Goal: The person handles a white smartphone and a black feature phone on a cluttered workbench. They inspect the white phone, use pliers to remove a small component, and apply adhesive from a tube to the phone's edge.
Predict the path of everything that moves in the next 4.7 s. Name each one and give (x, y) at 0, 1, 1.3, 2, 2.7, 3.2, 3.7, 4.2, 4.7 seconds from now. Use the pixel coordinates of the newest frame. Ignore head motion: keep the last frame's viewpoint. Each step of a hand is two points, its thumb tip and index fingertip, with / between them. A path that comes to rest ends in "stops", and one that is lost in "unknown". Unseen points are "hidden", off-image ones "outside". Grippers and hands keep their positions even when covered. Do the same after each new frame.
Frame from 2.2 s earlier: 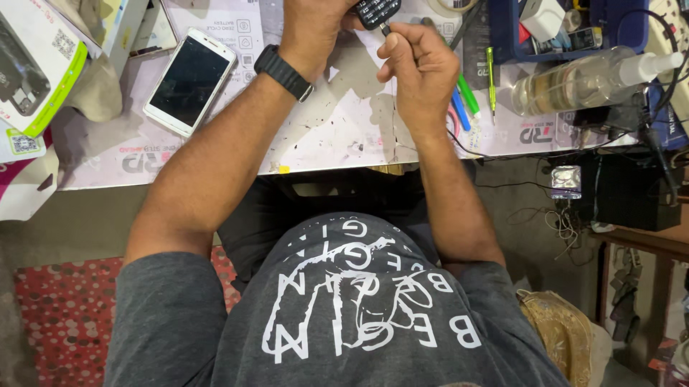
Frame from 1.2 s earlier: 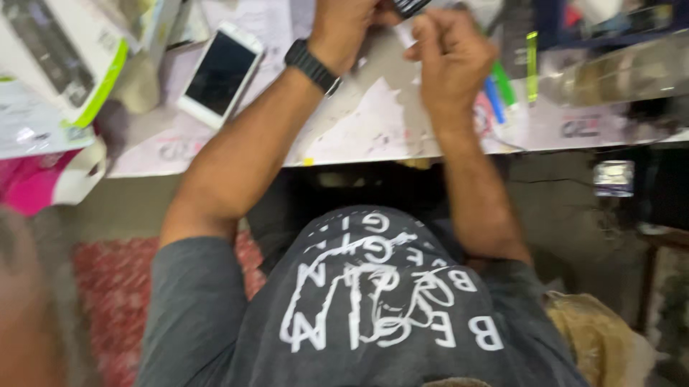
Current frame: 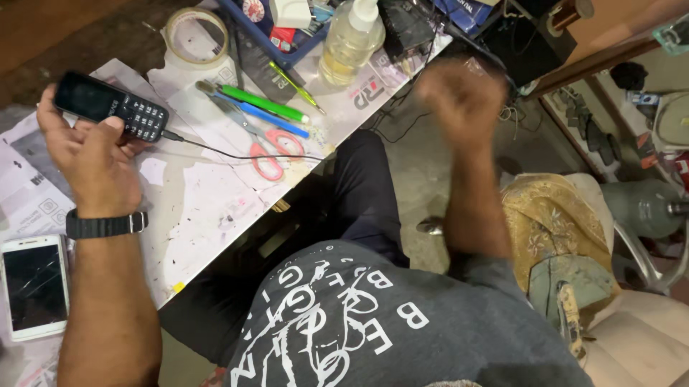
black keypad feature phone: (112, 105) (137, 112) (149, 109) (139, 111) (149, 113) (150, 114) (150, 113) (142, 108) (124, 106)
left hand: (114, 126)/(60, 89) (126, 123)/(129, 127) (131, 118)/(140, 125) (132, 123)/(129, 129) (131, 124)/(139, 130) (133, 124)/(142, 130) (132, 122)/(141, 129) (132, 122)/(135, 128) (130, 122)/(106, 129)
right hand: (433, 79)/(435, 74) (177, 216)/(179, 210) (180, 209)/(181, 201) (183, 231)/(178, 219) (182, 230)/(179, 219) (182, 232)/(177, 221) (181, 231)/(176, 219) (182, 230)/(177, 219) (182, 223)/(155, 167)

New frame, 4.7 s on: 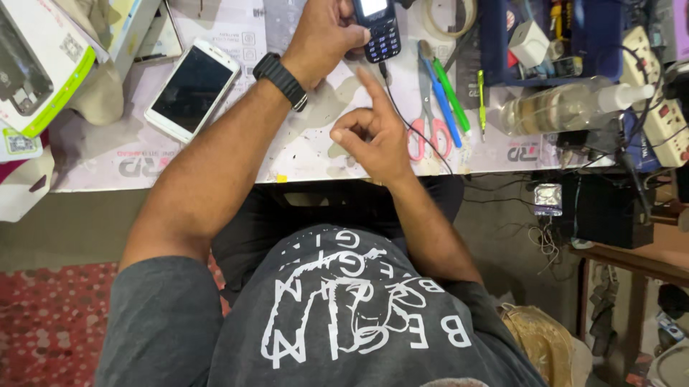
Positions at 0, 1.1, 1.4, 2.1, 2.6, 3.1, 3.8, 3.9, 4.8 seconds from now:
black keypad feature phone: (377, 22) (376, 22) (376, 26) (385, 27) (380, 24) (383, 30) (384, 10) (384, 7) (373, 27)
left hand: (366, 34)/(349, 23) (366, 35)/(356, 20) (366, 36)/(360, 18) (372, 38)/(354, 26) (370, 37)/(356, 25) (371, 45)/(371, 15) (373, 33)/outside (372, 34)/outside (359, 40)/(352, 25)
right hand: (335, 134)/(360, 81) (329, 141)/(331, 103) (332, 135)/(341, 102) (329, 145)/(337, 127) (332, 136)/(341, 114) (401, 132)/(413, 56) (486, 106)/(430, 31) (462, 111)/(421, 38) (620, 213)/(614, 203)

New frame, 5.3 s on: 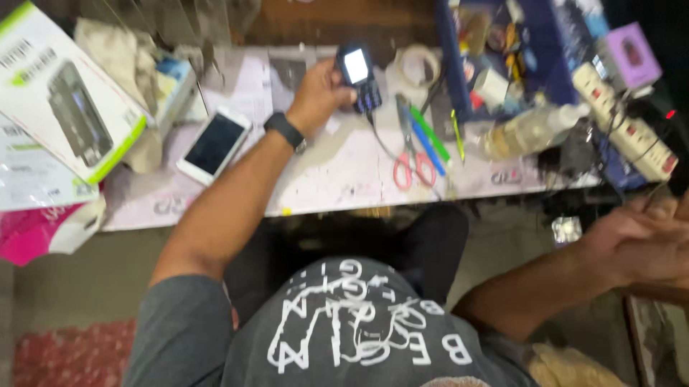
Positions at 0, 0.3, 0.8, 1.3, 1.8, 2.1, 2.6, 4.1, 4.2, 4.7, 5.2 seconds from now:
black keypad feature phone: (360, 78) (366, 79) (367, 83) (366, 81) (366, 90) (364, 84) (417, 112) (424, 112) stops
left hand: (353, 95)/(358, 63) (359, 96)/(364, 61) (361, 99)/(365, 65) (359, 98)/(361, 66) (356, 94)/(349, 90) (355, 99)/(354, 78) (364, 103)/(367, 104) (341, 98)/(344, 102) (342, 91)/(346, 96) (354, 90)/(354, 77) (349, 72)/(339, 87)
right hand: outside/(687, 204) (462, 197)/(444, 161) (351, 197)/(354, 168) (345, 191)/(345, 170) (359, 133)/(366, 79) (341, 123)/(365, 75) (400, 122)/(426, 104) (334, 144)/(347, 122) (327, 151)/(333, 135) (321, 157)/(328, 145) (332, 153)/(337, 141)

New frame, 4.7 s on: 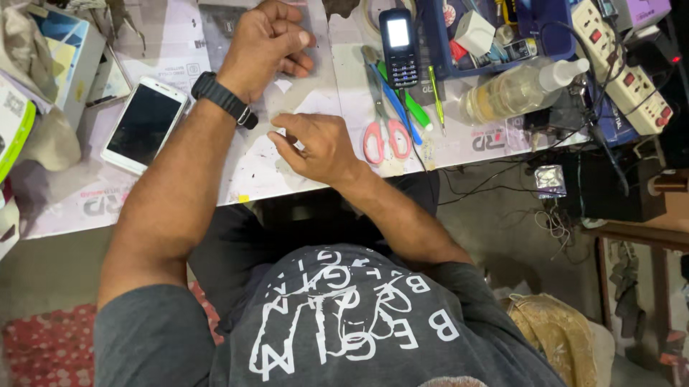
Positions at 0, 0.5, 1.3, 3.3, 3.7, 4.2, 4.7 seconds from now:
white smartphone: (144, 125) (144, 125) (144, 125) hidden (263, 104) (273, 102) (284, 101)
left hand: (303, 35)/(301, 16) (291, 11)/(282, 34) outside unknown
right hand: (271, 133)/(277, 121) (285, 126)/(288, 111) (302, 119)/(315, 112) (228, 203)/(215, 178) (282, 162)/(276, 136) (219, 156)/(200, 140) (306, 135)/(315, 103)

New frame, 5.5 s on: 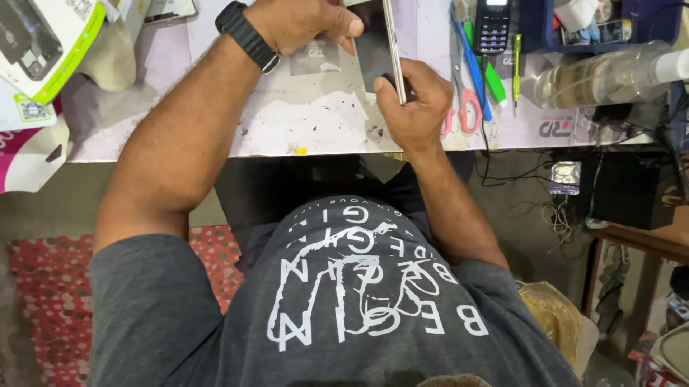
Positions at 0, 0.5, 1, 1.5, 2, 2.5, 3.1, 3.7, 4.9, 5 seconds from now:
white smartphone: (381, 43) (384, 43) (385, 30) (382, 26) (385, 34) (398, 24) (388, 24) stops
left hand: (361, 26)/(353, 25) (357, 26)/(370, 17) unknown
right hand: (380, 80)/(389, 65) (388, 76)/(396, 57) (394, 70)/(406, 52) (396, 69)/(408, 51) (391, 76)/(406, 47) (400, 78)/(416, 39) (382, 84)/(406, 42) (376, 90)/(395, 44) (377, 87)/(400, 28) (377, 84)/(413, 22)

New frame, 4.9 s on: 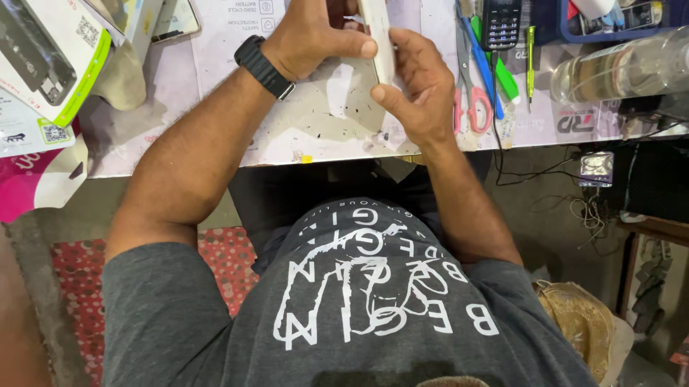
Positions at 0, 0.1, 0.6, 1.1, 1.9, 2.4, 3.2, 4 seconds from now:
white smartphone: (377, 30) (379, 30) (389, 43) (424, 42) (397, 56) (395, 61) (389, 69) (402, 63)
left hand: (372, 53)/(368, 25) (366, 44)/(368, 17) (370, 27)/(385, 5) (397, 51)/(379, 3) (387, 44)/outside (379, 47)/(383, 7) (373, 52)/(373, 21) (392, 48)/(387, 6)
right hand: (373, 90)/(393, 29) (374, 87)/(406, 22) (367, 86)/(427, 20) (409, 63)/outside (400, 60)/(383, 0) (400, 65)/(380, 3) (398, 69)/(377, 10) (405, 62)/(388, 9)

